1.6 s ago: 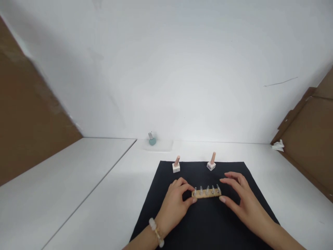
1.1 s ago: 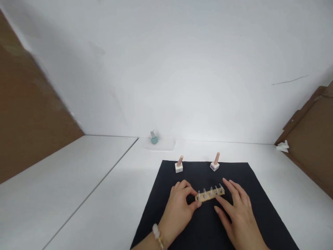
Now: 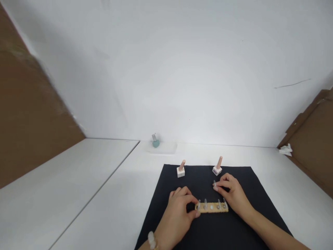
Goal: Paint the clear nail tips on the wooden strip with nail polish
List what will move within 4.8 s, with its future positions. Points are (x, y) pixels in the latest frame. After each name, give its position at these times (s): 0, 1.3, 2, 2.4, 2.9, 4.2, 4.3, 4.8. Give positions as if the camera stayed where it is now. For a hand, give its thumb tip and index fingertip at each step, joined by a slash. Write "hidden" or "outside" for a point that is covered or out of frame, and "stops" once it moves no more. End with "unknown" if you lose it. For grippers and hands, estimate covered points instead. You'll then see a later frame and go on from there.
clear nail tip on stand: (206, 203) (206, 203) (206, 203) (206, 203) (206, 203) (194, 187) stops
clear nail tip on stand: (214, 184) (214, 184) (202, 184) (203, 181) stops
clear nail tip on stand: (225, 203) (223, 183) hidden hidden (215, 184) stops
left hand: (196, 213)/(200, 208) (196, 212)/(199, 208) (196, 213)/(200, 210) (197, 214)/(199, 209) (197, 214)/(200, 210) (193, 192)/(196, 193) (193, 193)/(196, 197) (192, 192)/(195, 197)
right hand: (213, 184)/(211, 188) (221, 182)/(223, 188) (204, 184)/(201, 187) (206, 183)/(201, 184) (220, 204)/(214, 200) (196, 186)/(193, 191) (196, 187)/(193, 193) (204, 193)/(197, 189)

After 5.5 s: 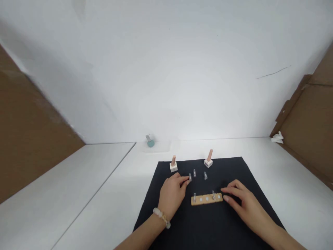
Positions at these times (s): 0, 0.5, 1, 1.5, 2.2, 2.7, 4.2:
clear nail tip on stand: (195, 197) (194, 197) (172, 183) (174, 180) stops
clear nail tip on stand: (213, 195) (213, 195) (213, 195) (213, 195) (214, 195) (165, 182) (167, 180)
left hand: (185, 179)/(190, 180) (193, 205)/(197, 204) (174, 184)/(175, 188) (171, 193)/(172, 191) (211, 197)/(216, 200) (163, 183)/(164, 187) (182, 218)/(188, 197)
right hand: (225, 195)/(219, 192) (214, 201)/(209, 196) (214, 200)/(210, 198) (214, 201)/(209, 195) (213, 201)/(210, 198) (213, 202)/(211, 197) (211, 193)/(209, 199)

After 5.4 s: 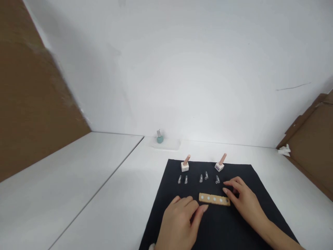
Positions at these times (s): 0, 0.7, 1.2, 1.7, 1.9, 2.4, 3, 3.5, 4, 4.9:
clear nail tip on stand: (217, 180) (233, 180) (234, 188) (229, 184) (226, 179) (212, 180) (229, 183) (223, 186) (222, 189) (225, 195)
square white nail polish bottle: (219, 167) (219, 167) (219, 167) (219, 167) (219, 167) (219, 167) (219, 167) (219, 167) (219, 166) (225, 171)
pink nail polish cap with brush: (223, 159) (223, 159) (223, 159) (223, 159) (223, 159) (223, 159) (223, 159) (223, 159) (223, 159) (230, 164)
left hand: (202, 201)/(196, 221) (205, 207)/(202, 218) (220, 213)/(227, 205) (230, 189)/(231, 191) (226, 184)/(226, 187) (211, 184)/(211, 189) (225, 187)/(226, 189) (222, 188)/(221, 194) (218, 193)/(221, 201) (218, 200)/(221, 204)
right hand: (225, 188)/(222, 186) (231, 181)/(230, 182) (232, 192)/(232, 196) (227, 186)/(225, 189) (227, 181)/(221, 183) (226, 199)/(222, 197) (228, 188)/(219, 187) (232, 183)/(224, 181) (221, 157)/(221, 159) (230, 163)/(229, 165)

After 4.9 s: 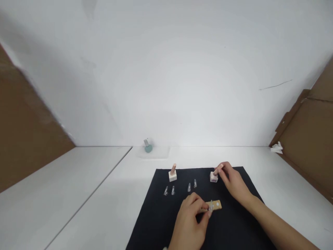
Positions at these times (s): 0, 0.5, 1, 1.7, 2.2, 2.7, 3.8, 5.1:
clear nail tip on stand: (211, 206) (217, 221) (220, 221) (217, 224) (214, 201) stops
pink nail polish cap with brush: (219, 169) (217, 170) (217, 169) (218, 169) (218, 169) (222, 166) (229, 170) (240, 158)
left hand: (206, 211)/(209, 215) (208, 226)/(215, 227) (213, 225)/(218, 226) (206, 226)/(215, 231) (209, 202)/(215, 208) (209, 178)/(209, 169) (212, 177)/(219, 173) unknown
right hand: (218, 168)/(218, 170) (218, 169)/(217, 172) (217, 168)/(217, 172) (219, 169)/(218, 172) (219, 169)/(218, 173) (221, 163)/(218, 167) (230, 170)/(226, 173) (245, 153)/(238, 156)

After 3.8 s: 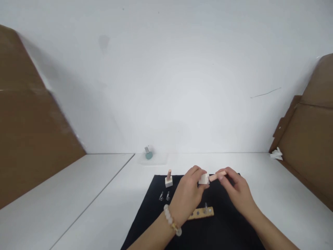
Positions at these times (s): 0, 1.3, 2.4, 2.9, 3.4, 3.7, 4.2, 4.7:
clear nail tip on stand: (206, 208) (206, 208) (208, 207) (200, 202) (202, 208) (205, 214) (202, 212) (205, 214)
pink nail polish cap with brush: (217, 176) (230, 164) (223, 170) (217, 187) (212, 196) (217, 185) (210, 202) (213, 187)
right hand: (219, 176)/(216, 179) (234, 159)/(230, 162) (226, 164)/(222, 169) (217, 179)/(215, 186) (213, 191)/(210, 198) (217, 181)/(214, 188) (210, 192)/(209, 200) (212, 186)/(213, 195)

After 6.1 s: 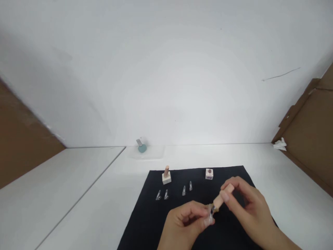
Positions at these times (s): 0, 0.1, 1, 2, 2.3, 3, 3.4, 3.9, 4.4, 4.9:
clear nail tip on stand: (211, 214) (210, 215) (213, 217) (225, 236) (223, 222) (221, 205) (217, 204) stops
square white nail polish bottle: (209, 174) (209, 174) (209, 174) (209, 174) (209, 174) (209, 174) (209, 174) (209, 173) (212, 177) (209, 194)
pink nail polish cap with brush: (223, 197) (228, 187) (223, 200) (230, 170) (232, 171) (234, 171) (235, 170) (232, 168) (240, 177) (240, 200)
left hand: (216, 217)/(210, 219) (216, 218)/(210, 218) (215, 222)/(212, 222) (220, 238)/(224, 239) (219, 223)/(224, 227) (215, 206)/(221, 211) (209, 212)/(213, 205) (214, 171)/(211, 163) (213, 182)/(215, 178) (204, 201)/(211, 189)
right hand: (223, 190)/(225, 199) (225, 185)/(226, 195) (220, 189)/(225, 202) (232, 165)/(232, 171) (233, 164)/(232, 172) (235, 164)/(233, 173) (237, 162)/(235, 170) (233, 164)/(229, 167) (243, 175)/(238, 172) (242, 200)/(238, 193)

